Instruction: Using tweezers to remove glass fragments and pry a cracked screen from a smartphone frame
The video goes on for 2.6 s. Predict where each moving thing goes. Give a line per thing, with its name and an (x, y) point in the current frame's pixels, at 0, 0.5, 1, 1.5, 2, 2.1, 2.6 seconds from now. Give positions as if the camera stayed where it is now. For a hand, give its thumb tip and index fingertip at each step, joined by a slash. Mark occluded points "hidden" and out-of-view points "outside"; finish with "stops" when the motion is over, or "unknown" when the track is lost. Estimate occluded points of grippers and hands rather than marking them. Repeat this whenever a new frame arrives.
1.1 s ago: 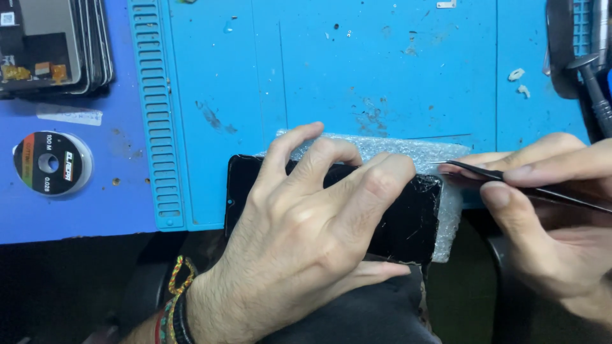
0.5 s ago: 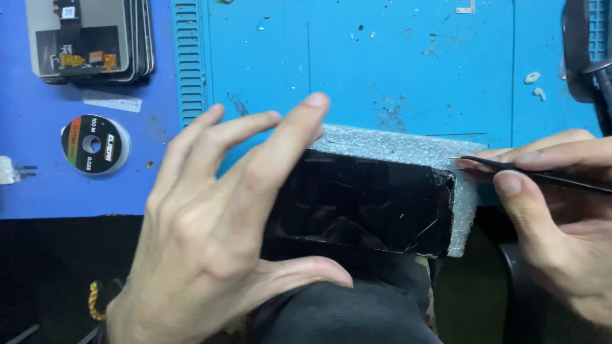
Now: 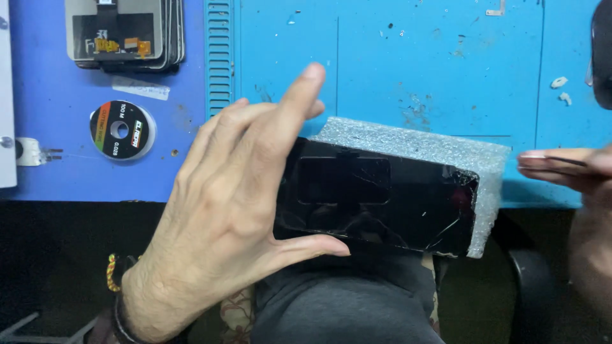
black tweezers: (546, 163) (534, 153) (421, 129) (401, 123) (400, 120) (401, 119) (418, 123)
black smartphone with cracked screen: (371, 198) (362, 194) (335, 178) (300, 170) (293, 171) (293, 171) (288, 174)
left hand: (358, 262)/(304, 87) (352, 256)/(312, 119) (328, 232)/(296, 114) (273, 208)/(287, 128) (262, 208)/(284, 130) (264, 210)/(283, 129) (284, 223)/(267, 95)

